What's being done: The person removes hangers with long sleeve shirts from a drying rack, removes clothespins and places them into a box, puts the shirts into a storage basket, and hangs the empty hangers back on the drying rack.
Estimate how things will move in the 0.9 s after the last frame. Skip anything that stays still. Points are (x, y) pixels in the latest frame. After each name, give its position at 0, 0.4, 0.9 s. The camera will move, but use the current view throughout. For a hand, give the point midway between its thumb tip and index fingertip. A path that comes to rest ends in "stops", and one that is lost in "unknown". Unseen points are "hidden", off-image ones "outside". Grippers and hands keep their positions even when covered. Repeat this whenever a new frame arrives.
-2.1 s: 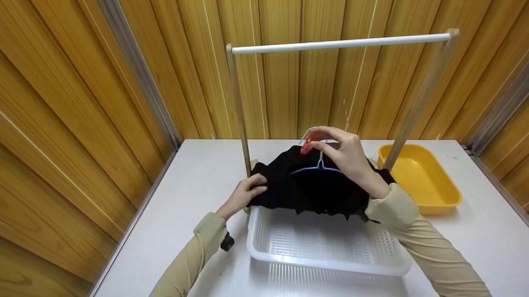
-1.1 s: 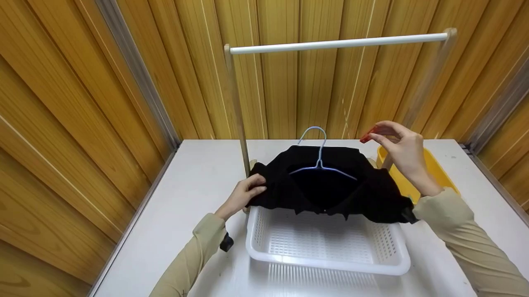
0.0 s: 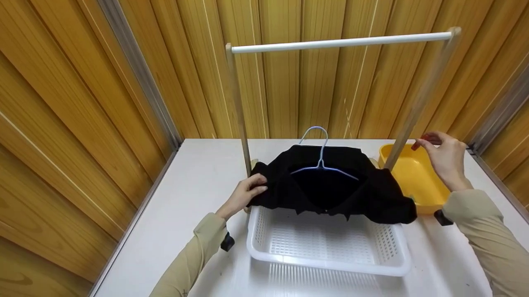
red clothespin: (417, 145) (420, 149) (417, 158)
right hand: (425, 141) (427, 145) (422, 152)

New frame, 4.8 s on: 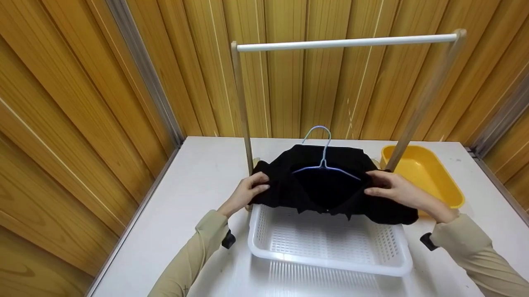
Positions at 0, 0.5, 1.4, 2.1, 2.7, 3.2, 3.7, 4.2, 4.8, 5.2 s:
blue wire hanger: (323, 166) (324, 168) (323, 163) (322, 161) (308, 161) (298, 160) (297, 157) (299, 156) (304, 154) (304, 154)
left hand: (272, 187) (272, 188) (287, 176) (308, 168) (299, 168) (294, 165) (292, 165) (296, 164) (299, 161) (297, 156)
right hand: (372, 186) (368, 190) (365, 186) (360, 180) (362, 177) (377, 174) (375, 176) (369, 161) (385, 167) (384, 168)

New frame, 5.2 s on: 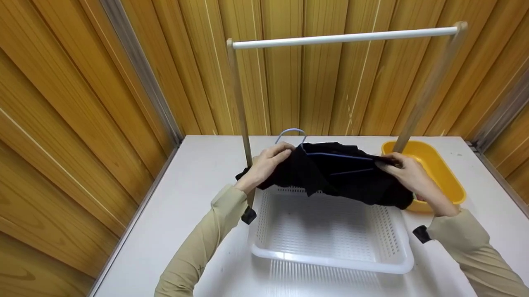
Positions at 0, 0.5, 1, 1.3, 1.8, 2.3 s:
blue wire hanger: (303, 152) (299, 152) (297, 150) (296, 148) (293, 146) (289, 144)

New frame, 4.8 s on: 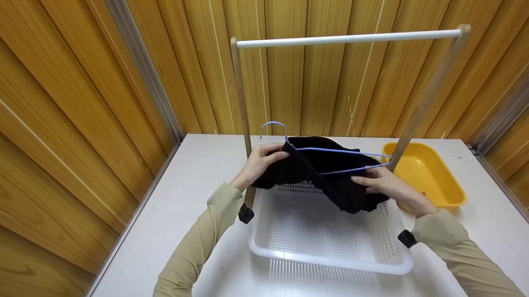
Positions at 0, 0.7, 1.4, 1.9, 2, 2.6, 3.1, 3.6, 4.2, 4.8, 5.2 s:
blue wire hanger: (289, 148) (291, 149) (293, 152) (296, 154) (297, 155) (301, 158) (304, 160) (306, 162) (315, 163) (341, 153) (352, 150)
black long sleeve shirt: (322, 169) (325, 172) (326, 175) (325, 178) (325, 178) (326, 180) (326, 182) (326, 182) (326, 183) (325, 180) (324, 178)
left hand: (291, 153) (291, 155) (294, 157) (297, 159) (297, 160) (300, 162) (301, 164) (301, 165) (300, 165) (289, 159) (285, 158)
right hand: (361, 179) (384, 163) (379, 153) (357, 156) (353, 158) (333, 168) (330, 173) (332, 174) (343, 174) (369, 165) (381, 161)

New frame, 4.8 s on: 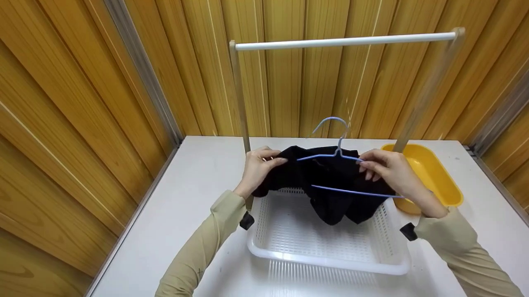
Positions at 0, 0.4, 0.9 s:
blue wire hanger: (339, 154) (350, 151) (367, 141)
left hand: (288, 160) (284, 159) (274, 158)
right hand: (367, 166) (379, 162) (395, 157)

